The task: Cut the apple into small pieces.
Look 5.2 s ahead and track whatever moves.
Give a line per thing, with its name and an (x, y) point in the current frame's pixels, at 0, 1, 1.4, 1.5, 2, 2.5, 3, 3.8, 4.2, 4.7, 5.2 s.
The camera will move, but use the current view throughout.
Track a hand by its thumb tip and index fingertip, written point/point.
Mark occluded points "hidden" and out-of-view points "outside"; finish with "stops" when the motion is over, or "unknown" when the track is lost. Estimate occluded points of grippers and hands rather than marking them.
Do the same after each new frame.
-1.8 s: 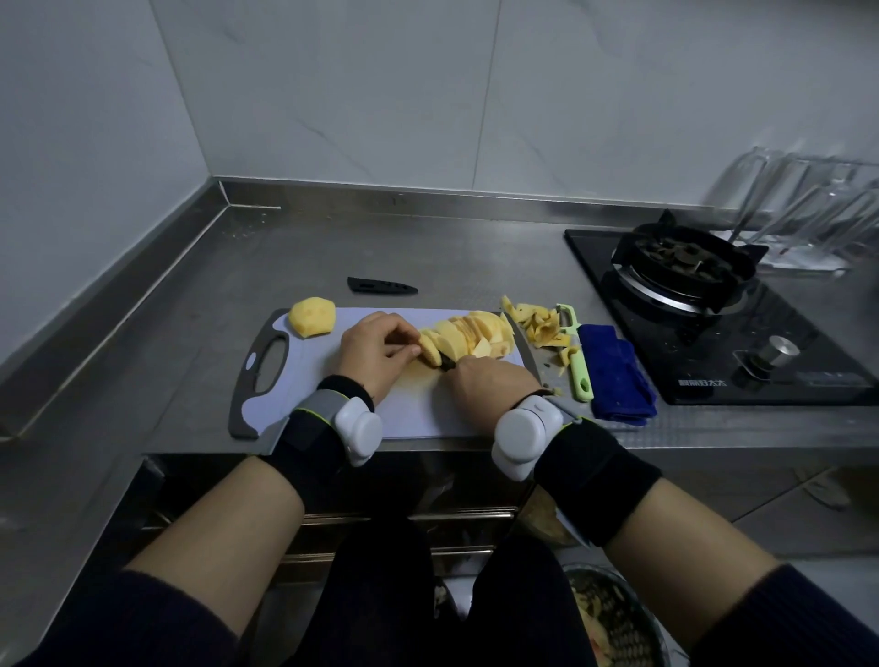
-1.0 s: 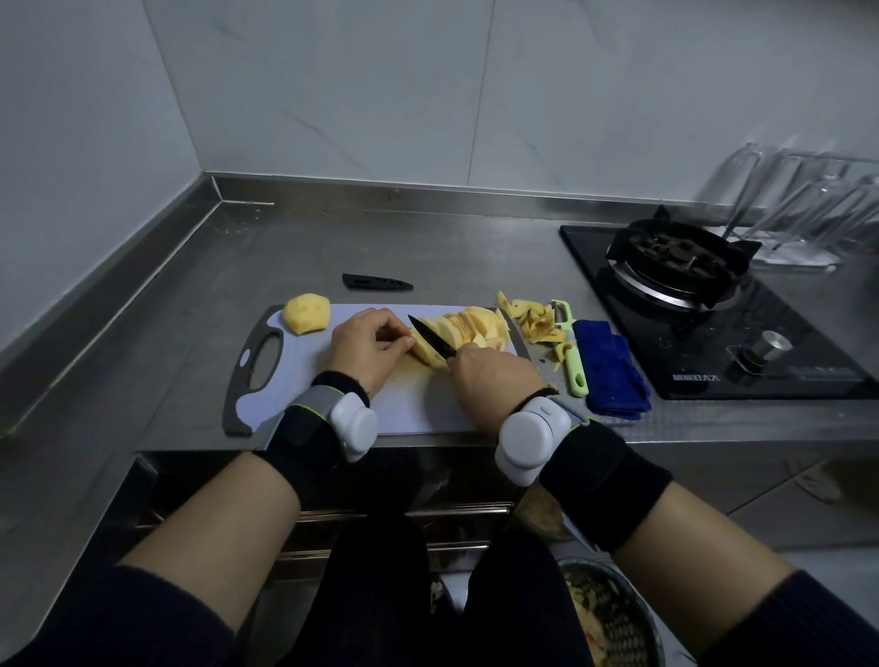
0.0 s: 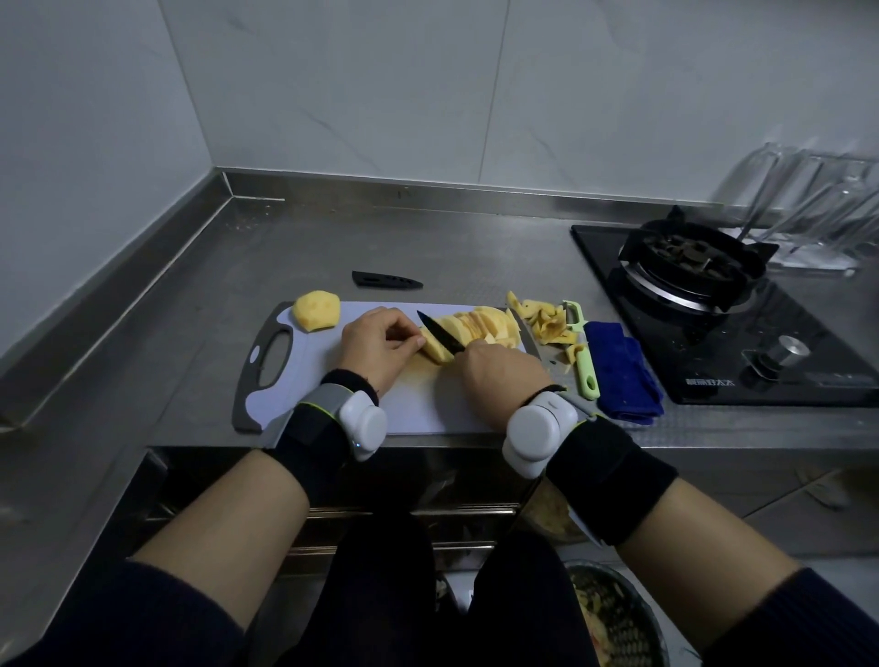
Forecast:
black paring knife: (441, 334) (436, 343) (440, 351) (442, 348) (458, 329) (458, 306) (413, 315) (433, 340) (436, 348) (434, 341) (427, 341)
peeled apple half: (316, 311) (316, 311) (316, 311) (316, 311) (316, 311) (316, 311) (315, 309) (391, 350) (396, 350) stops
left hand: (417, 338)/(413, 336) (417, 338)/(412, 336) (418, 340)/(413, 339) (418, 340)/(415, 338) (464, 314)/(461, 321) (421, 266)/(429, 282) (332, 330)/(306, 289) (412, 368)/(375, 336) (403, 368)/(397, 333) (405, 351)/(399, 333) (407, 352)/(399, 333)
right hand: (469, 360)/(478, 359) (477, 373)/(479, 365) (468, 381)/(468, 381) (464, 370)/(464, 375) (473, 345)/(483, 350) (481, 322)/(501, 326) (435, 331)/(451, 333) (472, 365)/(477, 360) (467, 367)/(476, 368) (458, 357)/(475, 365) (468, 371)/(469, 366)

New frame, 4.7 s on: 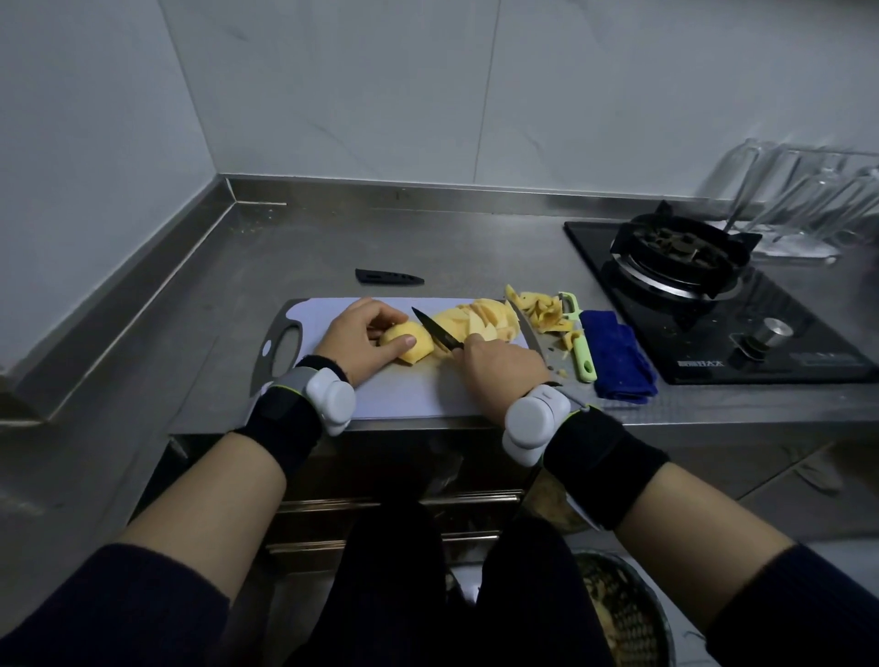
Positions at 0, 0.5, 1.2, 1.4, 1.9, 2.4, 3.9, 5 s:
right hand: (462, 344)/(478, 352) (471, 357)/(472, 354) (469, 351)/(473, 353) (466, 347)/(474, 350) (472, 357)/(472, 356) (461, 366)/(463, 362) (462, 362)/(465, 357) (458, 349)/(468, 351)

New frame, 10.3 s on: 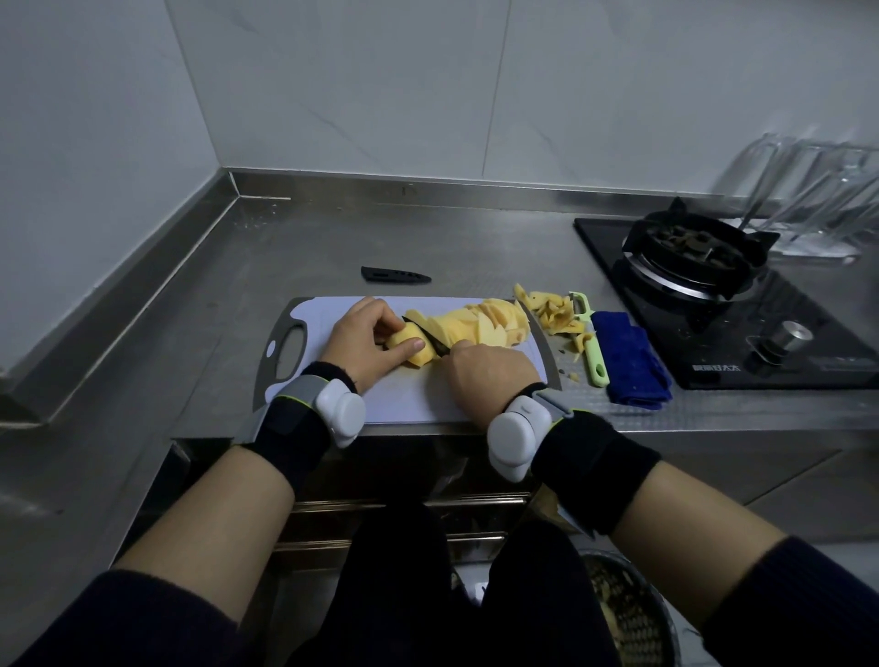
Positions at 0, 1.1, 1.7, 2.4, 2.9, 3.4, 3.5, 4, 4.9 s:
right hand: (467, 365)/(469, 359) (462, 350)/(476, 355) (465, 352)/(475, 356) (473, 366)/(472, 361) (464, 373)/(464, 365) (457, 353)/(470, 368) (458, 353)/(470, 367) (452, 344)/(472, 352) (469, 364)/(470, 359)

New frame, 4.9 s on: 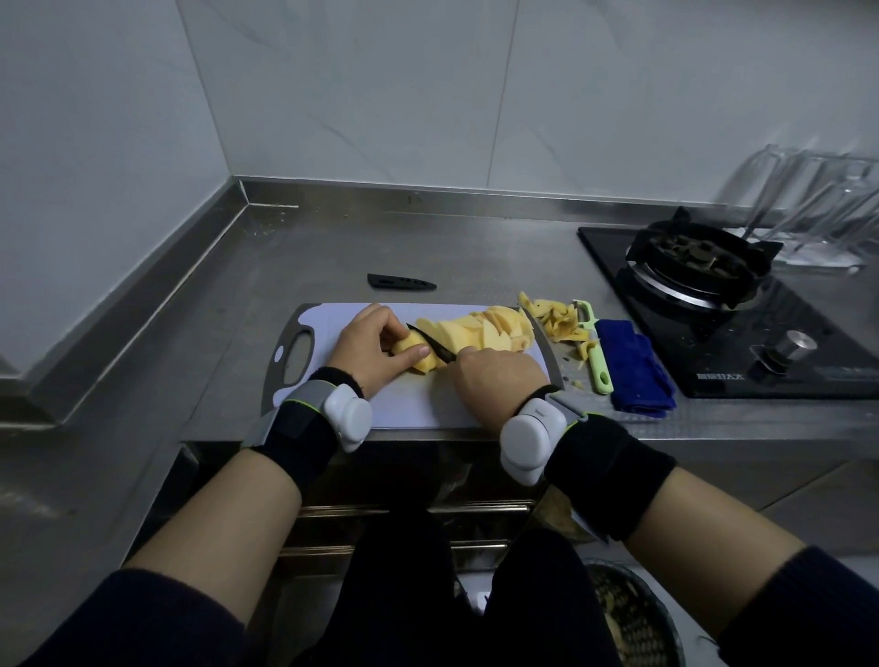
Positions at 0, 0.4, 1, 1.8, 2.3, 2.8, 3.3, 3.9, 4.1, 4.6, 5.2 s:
black paring knife: (434, 345) (441, 358) (448, 358) (430, 336) (430, 334) (434, 344) (440, 358) (440, 348) (441, 351) (443, 355) (431, 329)
left hand: (425, 351)/(400, 341) (424, 351)/(400, 341) (423, 350)/(425, 334) (416, 347)/(403, 342) (417, 347)/(400, 343) (416, 348)/(400, 343) (417, 349)/(401, 342) (416, 346)/(408, 331) (416, 346)/(430, 332) (441, 346)/(453, 342) (410, 342)/(403, 339)
right hand: (471, 370)/(472, 364) (466, 374)/(467, 369) (465, 367)/(478, 380) (457, 352)/(473, 359) (460, 352)/(473, 359) (471, 366)/(473, 365) (464, 377)/(464, 372) (457, 359)/(469, 374) (457, 358)/(472, 376) (458, 360)/(473, 374) (454, 343)/(475, 351)

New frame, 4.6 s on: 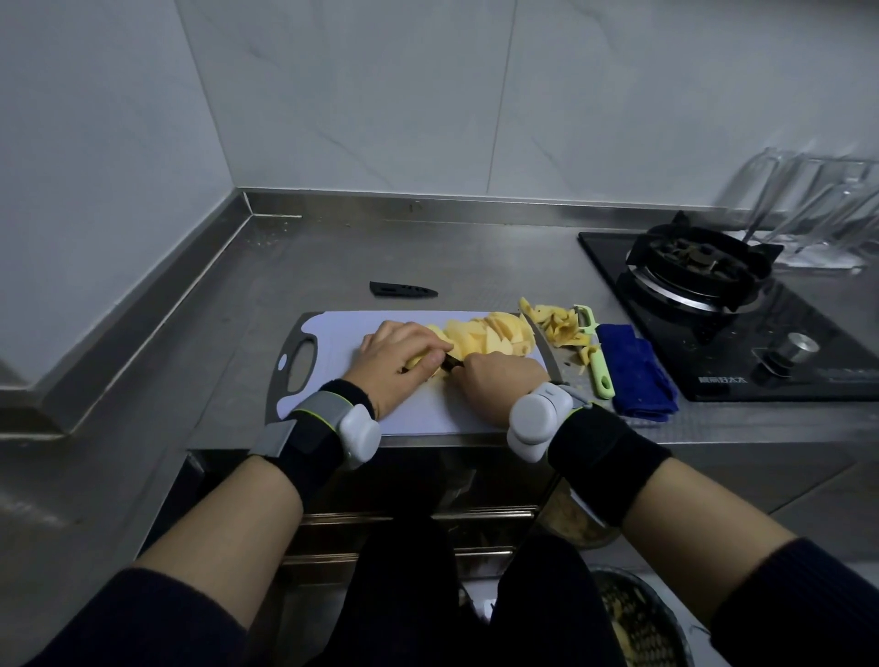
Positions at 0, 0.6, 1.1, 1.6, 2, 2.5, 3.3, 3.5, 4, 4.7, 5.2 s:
black paring knife: (445, 362) (433, 336) (429, 342) (429, 348) (438, 359) (441, 363) (431, 344) (430, 344) (434, 354) (440, 363) (445, 351)
left hand: (443, 352)/(455, 349) (412, 349)/(406, 347) (412, 350)/(399, 353) (413, 352)/(399, 354) (413, 351)/(398, 354) (412, 351)/(423, 343) (414, 351)/(400, 353) (413, 351)/(399, 354) (414, 352)/(399, 353) (414, 351)/(414, 343) (415, 351)/(410, 336)
right hand: (460, 366)/(475, 380) (456, 350)/(476, 358) (454, 357)/(474, 366) (472, 377)/(472, 372) (474, 383)/(472, 378) (466, 381)/(468, 380) (454, 358)/(474, 366) (456, 361)/(473, 366) (473, 380)/(473, 373) (469, 390)/(469, 386) (470, 367)/(486, 375)

